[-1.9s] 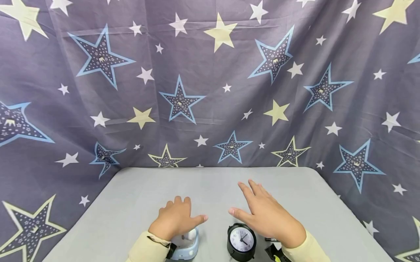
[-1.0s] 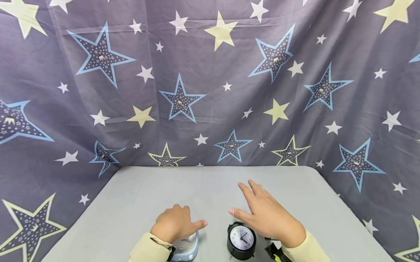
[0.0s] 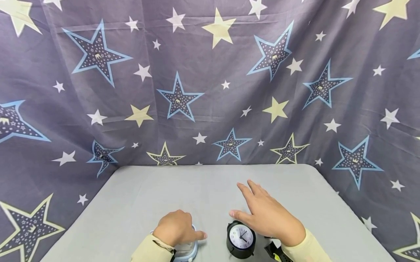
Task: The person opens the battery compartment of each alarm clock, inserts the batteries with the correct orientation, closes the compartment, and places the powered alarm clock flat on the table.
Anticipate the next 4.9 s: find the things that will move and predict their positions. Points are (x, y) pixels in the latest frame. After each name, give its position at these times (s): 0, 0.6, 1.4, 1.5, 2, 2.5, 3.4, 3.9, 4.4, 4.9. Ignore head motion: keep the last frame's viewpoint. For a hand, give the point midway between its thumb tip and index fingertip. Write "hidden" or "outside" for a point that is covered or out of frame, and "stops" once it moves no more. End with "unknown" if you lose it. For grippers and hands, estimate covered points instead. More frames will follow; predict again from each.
light blue alarm clock: (184, 247) (185, 246) (186, 244) (187, 243) (189, 239) (193, 232) (195, 226) (196, 223) (196, 226) (197, 228)
left hand: (191, 232) (187, 236) (188, 231) (188, 230) (193, 223) (195, 217) (193, 217) (192, 216) (192, 219) (192, 224)

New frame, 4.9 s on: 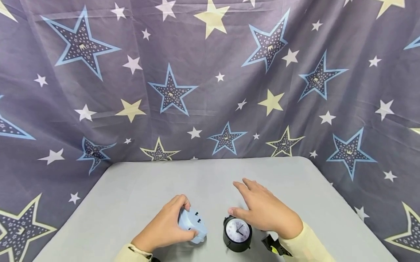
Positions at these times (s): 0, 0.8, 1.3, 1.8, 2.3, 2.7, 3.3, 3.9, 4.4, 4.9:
light blue alarm clock: (193, 225) (192, 227) (191, 229) (189, 231) stops
left hand: (187, 220) (183, 228) (182, 230) (180, 230) (180, 230) (180, 231) (180, 232) (181, 230) stops

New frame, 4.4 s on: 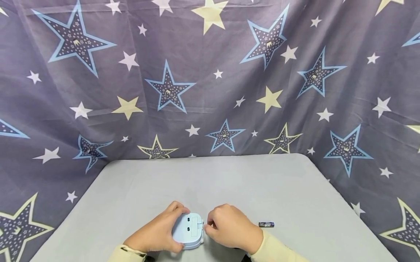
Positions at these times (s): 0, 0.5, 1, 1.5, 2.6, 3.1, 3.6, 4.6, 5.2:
right hand: (204, 227) (200, 224) (198, 226) (197, 228) (196, 227) (195, 227) stops

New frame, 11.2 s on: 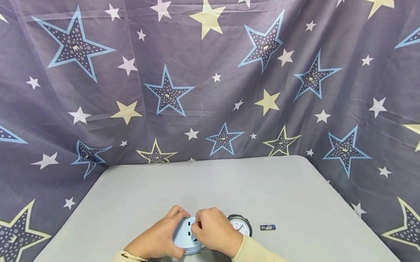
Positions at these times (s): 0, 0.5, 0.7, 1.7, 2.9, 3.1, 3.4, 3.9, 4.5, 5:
light blue battery cover: (195, 231) (196, 231) (195, 231) hidden (204, 250) (203, 251) (203, 253) (204, 255) stops
right hand: (193, 226) (193, 224) (193, 224) (196, 226) (203, 245) (203, 247) (204, 253) (204, 260) outside outside

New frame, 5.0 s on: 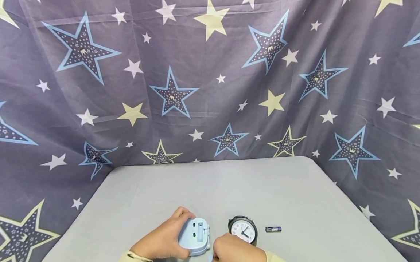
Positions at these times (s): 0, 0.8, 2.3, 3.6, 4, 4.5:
AA battery: hidden hidden (150, 246) (154, 241) (160, 220) (167, 214)
left hand: (188, 232) (188, 230) (157, 229) (153, 230) (157, 221) (164, 214)
right hand: outside outside (201, 231) (199, 234) stops

